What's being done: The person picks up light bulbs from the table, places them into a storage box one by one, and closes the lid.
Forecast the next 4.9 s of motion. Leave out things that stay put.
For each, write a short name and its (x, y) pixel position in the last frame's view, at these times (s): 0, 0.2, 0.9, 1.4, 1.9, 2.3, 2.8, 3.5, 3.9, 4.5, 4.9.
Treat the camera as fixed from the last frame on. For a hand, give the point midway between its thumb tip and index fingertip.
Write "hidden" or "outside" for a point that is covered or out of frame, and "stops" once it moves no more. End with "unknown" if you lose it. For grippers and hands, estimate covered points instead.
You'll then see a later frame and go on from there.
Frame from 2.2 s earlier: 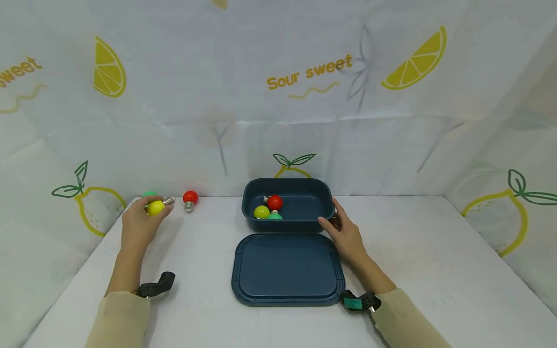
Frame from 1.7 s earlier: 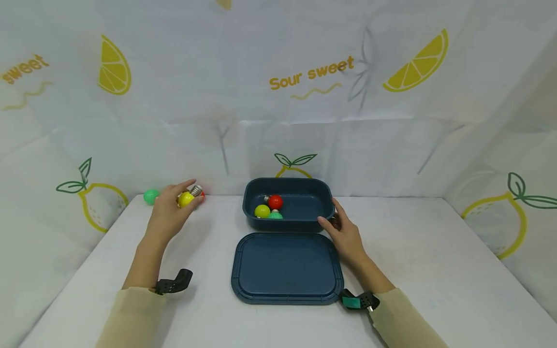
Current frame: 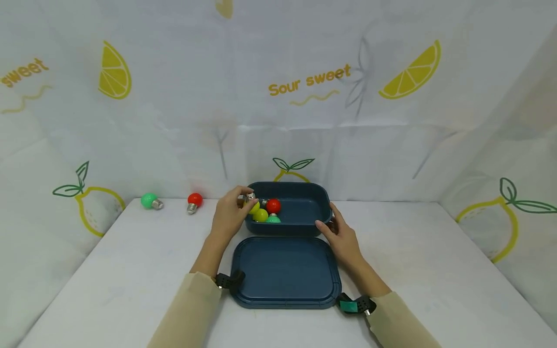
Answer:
red light bulb: (194, 202) (194, 202) (194, 202) (194, 202) (194, 202) (194, 202) (195, 201) (204, 205) (204, 204) (210, 188) (232, 187)
left hand: (261, 197) (262, 199) (260, 207) (260, 208) (231, 192) (203, 196) (200, 202) (209, 205) (210, 204) (216, 185) (238, 184)

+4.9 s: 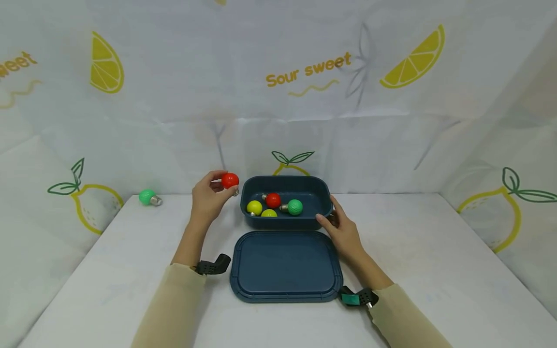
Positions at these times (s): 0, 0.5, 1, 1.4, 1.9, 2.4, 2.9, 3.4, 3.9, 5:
red light bulb: (231, 182) (253, 187) (261, 198) stops
left hand: (237, 179) (262, 187) (270, 198) (270, 200) (272, 201) (272, 201) (272, 201) (271, 201) (249, 189) (159, 193)

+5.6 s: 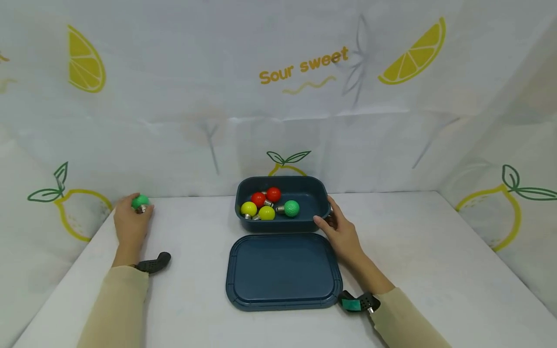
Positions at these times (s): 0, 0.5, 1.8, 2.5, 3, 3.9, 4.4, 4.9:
green light bulb: (141, 203) (154, 209) (204, 205) (241, 192) (254, 192) (257, 198) (260, 201) (265, 207)
left hand: (148, 201) (161, 204) (213, 200) (253, 188) (267, 188) (269, 194) (271, 200) (272, 203)

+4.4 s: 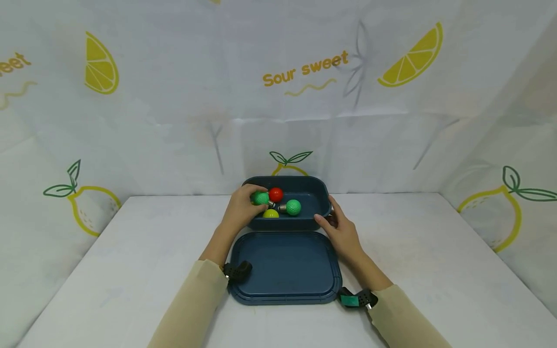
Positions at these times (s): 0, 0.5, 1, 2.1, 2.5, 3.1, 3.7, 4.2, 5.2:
dark blue box lid: (285, 268) (285, 268) (285, 268) (285, 268) (285, 268) (286, 266) (289, 248) (290, 209) (286, 196)
left hand: (273, 199) (274, 202) (273, 203) (233, 213) (239, 255) (247, 268) (235, 242) (219, 198) (259, 186)
right hand: (329, 206) (329, 206) (329, 206) (342, 216) (334, 260) (334, 268) (357, 242) (370, 197) (327, 186)

